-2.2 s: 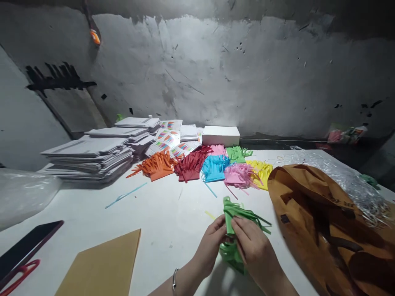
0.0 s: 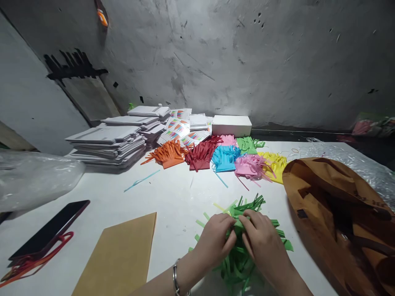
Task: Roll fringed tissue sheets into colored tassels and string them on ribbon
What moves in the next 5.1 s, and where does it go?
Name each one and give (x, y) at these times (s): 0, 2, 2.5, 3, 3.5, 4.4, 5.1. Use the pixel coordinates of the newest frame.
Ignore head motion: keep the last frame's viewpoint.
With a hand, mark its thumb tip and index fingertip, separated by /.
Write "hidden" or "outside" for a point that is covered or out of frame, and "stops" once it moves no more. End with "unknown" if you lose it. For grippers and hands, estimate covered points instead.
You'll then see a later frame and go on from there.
folded stack of green fringed tissue: (239, 234) (294, 162) (290, 168) stops
green fringed tissue sheet: hidden (372, 216) (324, 220) outside (219, 295) outside (242, 290)
left hand: (230, 233)/(238, 228) (302, 170)/(300, 167) (291, 206)/(313, 201) outside/(196, 216) (195, 240)/(210, 262) (204, 245)/(225, 250) outside/(233, 286)
right hand: (249, 229)/(238, 220) outside/(389, 204) (345, 221)/(316, 212) (309, 287)/(272, 273) outside outside (283, 279)/(269, 275)

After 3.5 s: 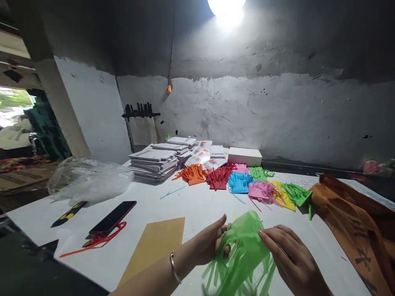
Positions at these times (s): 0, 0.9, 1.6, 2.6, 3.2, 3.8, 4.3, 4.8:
green fringed tissue sheet: (246, 243) (258, 252) (259, 245) (286, 270) (258, 275) (268, 283) (255, 268) (255, 271)
left hand: (229, 215)/(236, 239) (237, 211)/(247, 227) (254, 242)/(254, 243) unknown
right hand: (274, 245)/(261, 234) (292, 269)/(281, 257) (288, 250)/(276, 241) (302, 247)/(292, 241) (304, 295)/(280, 269) outside/(331, 275) outside/(267, 289) (268, 293)/(262, 283)

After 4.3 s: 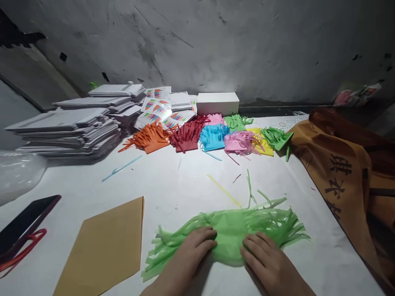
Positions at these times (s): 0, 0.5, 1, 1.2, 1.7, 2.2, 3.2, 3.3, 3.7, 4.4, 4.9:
green fringed tissue sheet: (230, 234) (230, 236) (230, 237) (230, 238) (229, 228) (225, 227) (228, 228) (227, 227) (224, 226) (228, 229) (228, 226)
left hand: (205, 250)/(218, 247) (215, 261)/(227, 257) (221, 266)/(224, 260) (217, 255)/(220, 255) (216, 221)/(213, 230) (194, 234)/(206, 227) (213, 231)/(214, 238) (211, 227)/(211, 236) (215, 222)/(212, 229) (217, 232)/(214, 237) (212, 225)/(213, 227)
right hand: (256, 261)/(242, 254) (244, 259)/(237, 249) (250, 255)/(240, 254) (244, 245)/(241, 249) (241, 215)/(243, 221) (234, 236)/(231, 240) (240, 231)/(241, 238) (241, 227)/(241, 234) (238, 223)/(229, 224) (244, 227)/(239, 237) (244, 214)/(244, 222)

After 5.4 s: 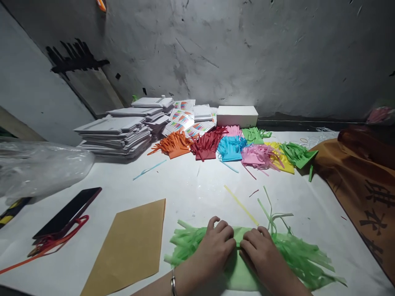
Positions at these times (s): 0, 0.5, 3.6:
green fringed tissue sheet: (238, 247) (245, 245) outside
brown fabric tote bag: (363, 193) (363, 193) outside
left hand: (232, 246)/(232, 250) (229, 241)/(230, 245) outside
right hand: (243, 242)/(244, 253) (262, 242)/(260, 248) outside

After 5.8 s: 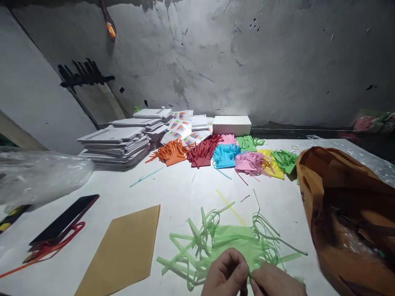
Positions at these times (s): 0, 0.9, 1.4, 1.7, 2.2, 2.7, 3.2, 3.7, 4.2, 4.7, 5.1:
green fringed tissue sheet: (249, 280) (223, 257) (212, 247) (161, 204) stops
green fringed tissue sheet: (233, 244) (233, 244) (233, 244) (233, 244) (234, 258) (235, 262) (235, 253) (233, 251) (233, 257) (231, 253) (231, 256)
left hand: (247, 265)/(244, 272) (232, 295)/outside (174, 234)/(177, 240) (141, 188)/(143, 184) (222, 267)/(224, 237) (221, 279)/(229, 282) (221, 239)/(219, 247) (217, 238)/(221, 235) (218, 255)/(220, 263) (219, 244)/(217, 253) (223, 254)/(222, 261)

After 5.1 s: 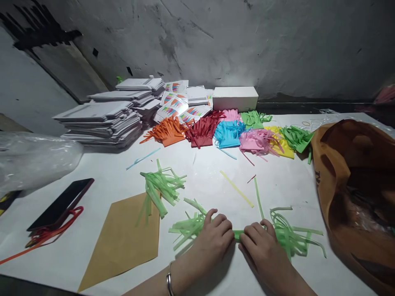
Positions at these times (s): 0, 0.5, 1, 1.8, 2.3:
right hand: (245, 239)/(244, 247) (258, 226)/(258, 235) (246, 235)/(246, 248) (257, 231)/(253, 237) (253, 237)/(247, 243)

